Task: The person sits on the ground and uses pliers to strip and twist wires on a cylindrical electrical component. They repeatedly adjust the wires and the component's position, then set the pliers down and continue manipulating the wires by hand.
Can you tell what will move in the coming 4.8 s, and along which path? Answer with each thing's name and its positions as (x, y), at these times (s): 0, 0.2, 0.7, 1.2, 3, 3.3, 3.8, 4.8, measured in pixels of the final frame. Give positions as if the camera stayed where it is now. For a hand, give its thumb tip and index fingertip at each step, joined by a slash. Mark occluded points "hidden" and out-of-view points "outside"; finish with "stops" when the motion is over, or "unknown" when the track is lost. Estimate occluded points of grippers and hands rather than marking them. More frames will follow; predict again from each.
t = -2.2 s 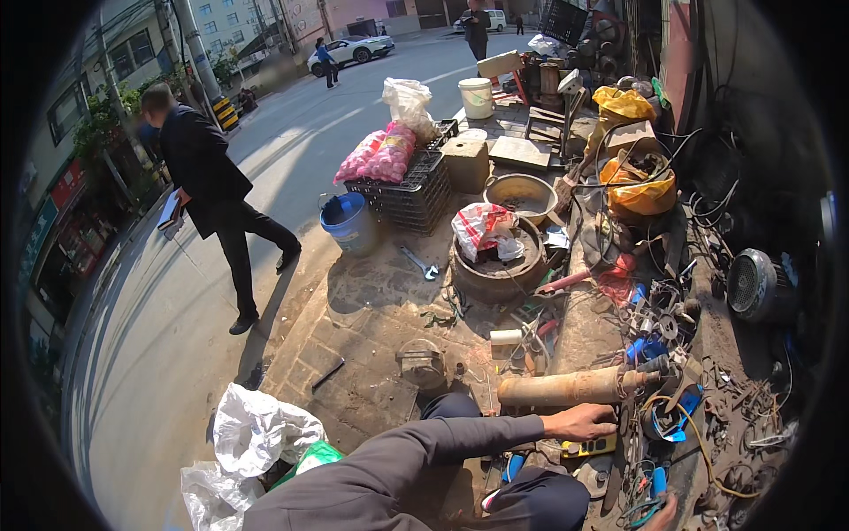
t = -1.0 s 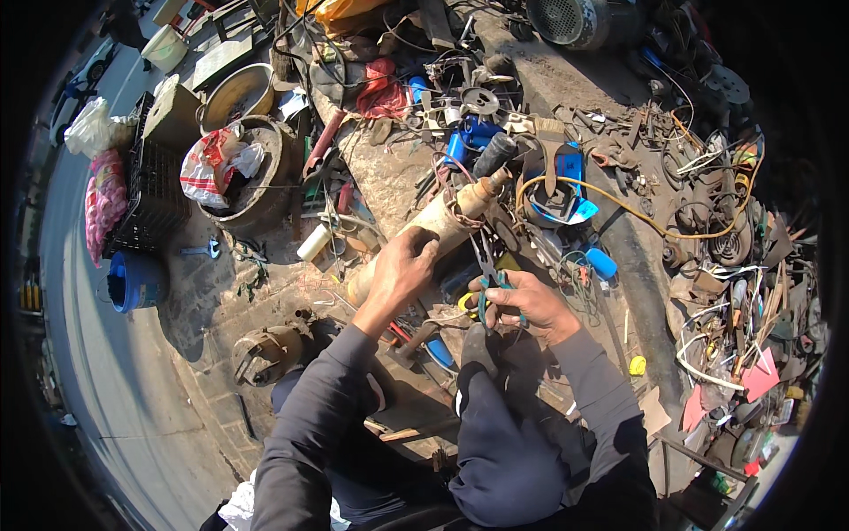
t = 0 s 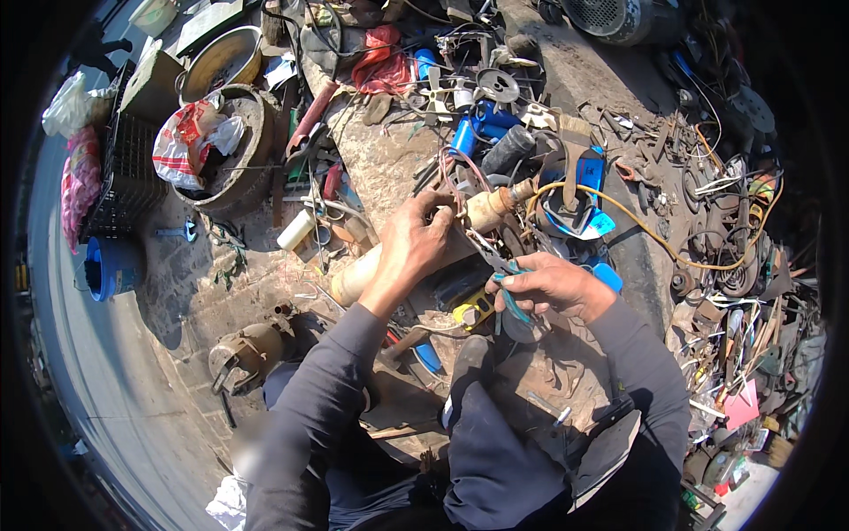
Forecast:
teal-handled needle-nose pliers: (504, 272) (506, 268) (493, 279) (454, 291) (473, 294) (469, 291) (479, 284) (492, 275)
left hand: (447, 211)/(449, 201) (452, 206)/(453, 202) (465, 203)/(464, 207) stops
right hand: (506, 282)/(494, 288) (505, 274)/(498, 286) (480, 297)/(484, 304) (426, 294)/(420, 295) (466, 305)/(465, 318) (460, 305)/(463, 316) (468, 296)/(474, 299) (500, 289)/(504, 272)

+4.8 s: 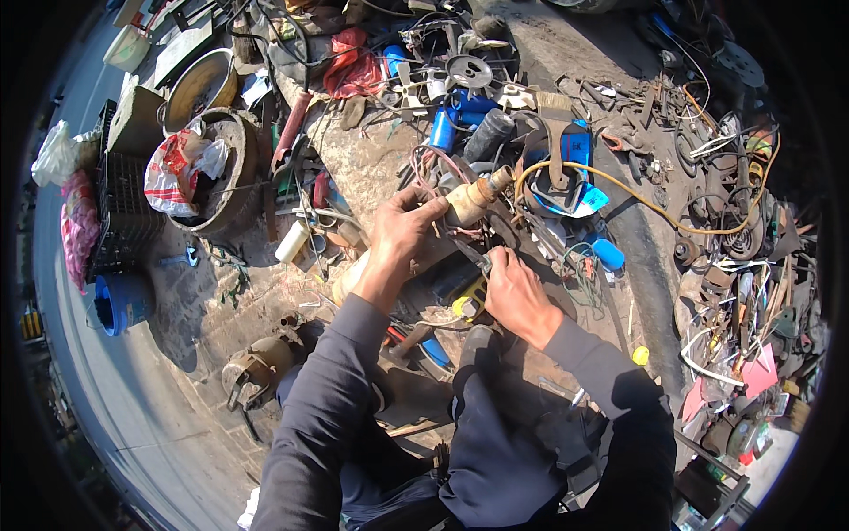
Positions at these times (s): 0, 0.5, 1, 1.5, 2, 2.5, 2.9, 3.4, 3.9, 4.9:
teal-handled needle-nose pliers: (484, 265) (483, 287) (467, 289) (445, 289) (435, 284) (453, 284) (469, 290) (489, 285) (498, 268) (504, 250)
right hand: (495, 278)/(496, 261) (474, 303)/(483, 298) (458, 303)/(452, 312) (428, 288)/(427, 300) (422, 276)/(414, 288) (459, 274)/(444, 290) (483, 282)/(461, 309) (483, 305)/(473, 305) (499, 288)/(499, 291) (507, 269)/(516, 270)

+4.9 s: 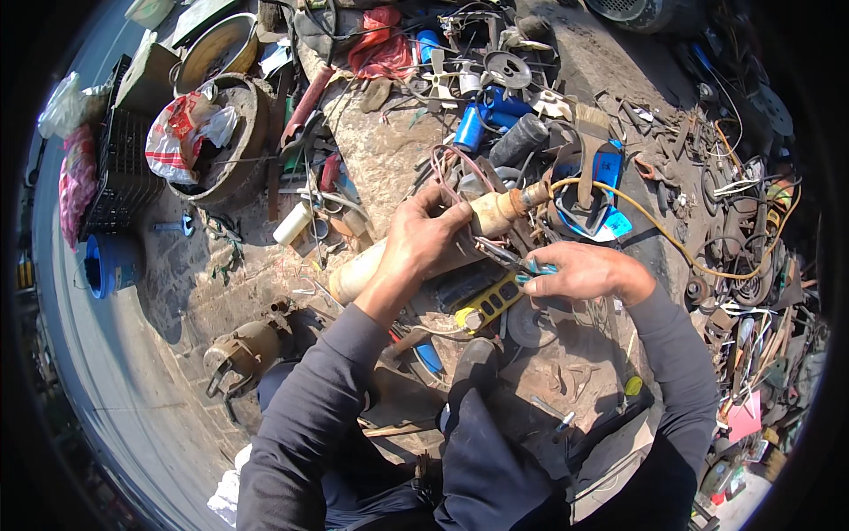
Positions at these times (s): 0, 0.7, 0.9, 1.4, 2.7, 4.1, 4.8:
teal-handled needle-nose pliers: (524, 268) (465, 298) (456, 295) (533, 295) (494, 293) (478, 290) (478, 293)
right hand: (525, 290)/(532, 291) (455, 301)/(442, 315) (447, 295)/(428, 304) (520, 315)/(522, 315) (505, 290)/(474, 308) (479, 288)/(446, 297) (477, 290)/(459, 308)

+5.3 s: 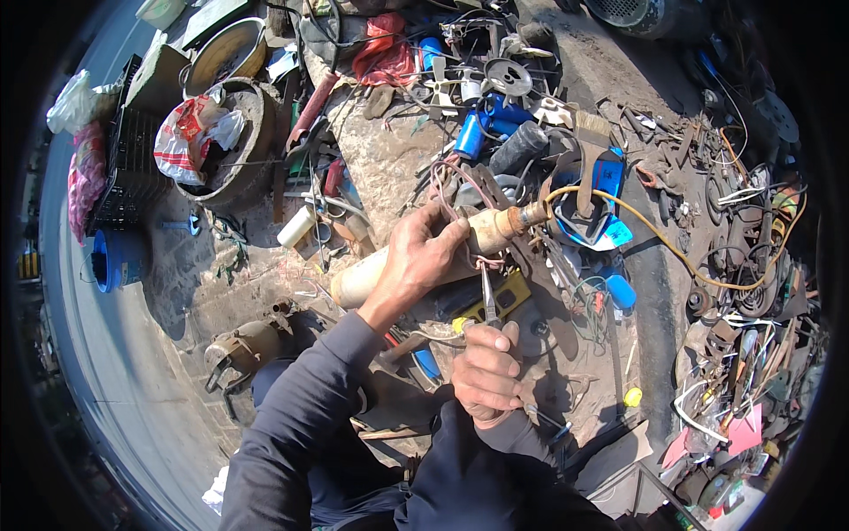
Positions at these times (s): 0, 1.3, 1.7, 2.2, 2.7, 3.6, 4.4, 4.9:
teal-handled needle-nose pliers: (491, 316) (513, 313) (506, 310) (510, 302) (508, 300) (477, 334) (476, 327) (470, 326)
looped pinkish wire: (454, 196) (459, 197) (458, 196) (459, 195) (460, 196) (457, 204) (457, 220) (459, 222)
left hand: (463, 222)/(458, 228) (468, 225)/(466, 226) (470, 225)/(468, 225) (470, 225)/(468, 225) (470, 225)/(467, 227) (471, 227)/(469, 234) (470, 268)/(453, 265) (469, 271)/(458, 267)
right hand: (512, 320)/(503, 343) (502, 329)/(507, 320) (499, 328)/(517, 296) (507, 315)/(528, 280) (502, 308)/(518, 288) (490, 339)/(481, 361) (460, 344)/(451, 337) (454, 342)/(444, 341)

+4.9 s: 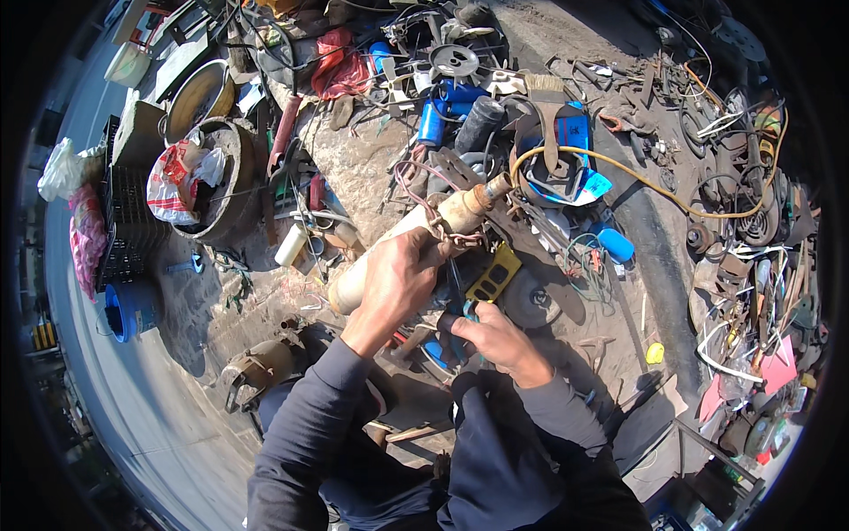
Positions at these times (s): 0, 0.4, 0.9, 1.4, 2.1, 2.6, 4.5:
beige cylindrical pump: (411, 242) (420, 238) (425, 237) (430, 233) (431, 231) (428, 232) (422, 237)
left hand: (445, 247)/(435, 246) (440, 250)/(430, 242) (441, 250)/(426, 244) (438, 247)/(426, 242) (440, 241)/(424, 246) (448, 248)/(425, 242) (435, 250)/(417, 257)
right hand: (447, 320)/(439, 322) (432, 318)/(425, 314) (458, 329)/(455, 321) (521, 346)/(532, 328) (506, 275)/(511, 265) (470, 246)/(475, 237) (477, 241)/(481, 236)

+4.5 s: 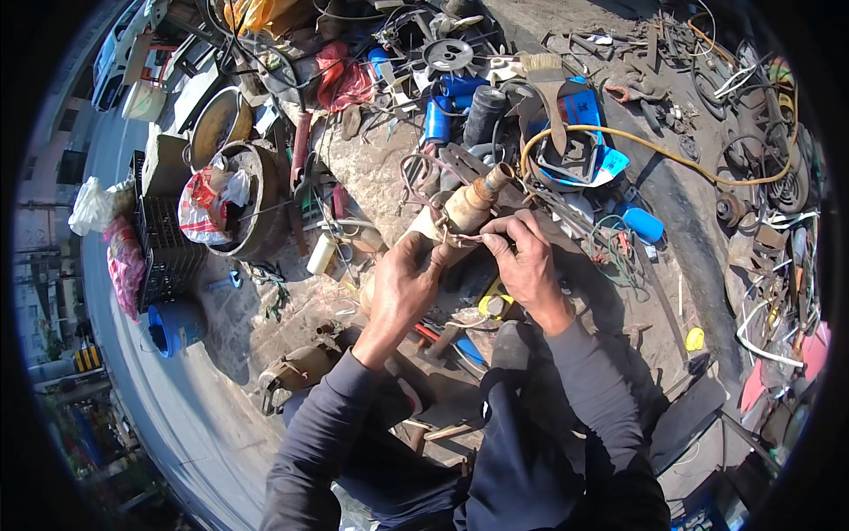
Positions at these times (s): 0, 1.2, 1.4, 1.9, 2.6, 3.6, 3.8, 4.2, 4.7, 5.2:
beige cylindrical pump: (432, 236) (431, 247) (432, 248) (432, 247) (413, 257) stops
looped pinkish wire: (431, 203) (431, 186) (432, 183) (428, 186) (430, 195) (425, 196) (423, 199) (419, 198) stops
left hand: (445, 248)/(431, 256) (424, 198)/(427, 200) (425, 194)/(428, 194) (421, 194)/(426, 190) (436, 203)/(441, 205) (428, 205)/(433, 206) (423, 207)/(430, 208) (422, 205)/(425, 208) (400, 208)/(404, 210) (428, 213)/(417, 209)
right hand: (487, 235)/(491, 229) (484, 237)/(485, 231) (485, 238)/(486, 232) (438, 253)/(453, 234) (471, 243)/(487, 240) (469, 239)/(472, 225) (469, 241)/(476, 225) (461, 238)/(473, 227) (463, 232)/(477, 222) (468, 238)/(481, 220)

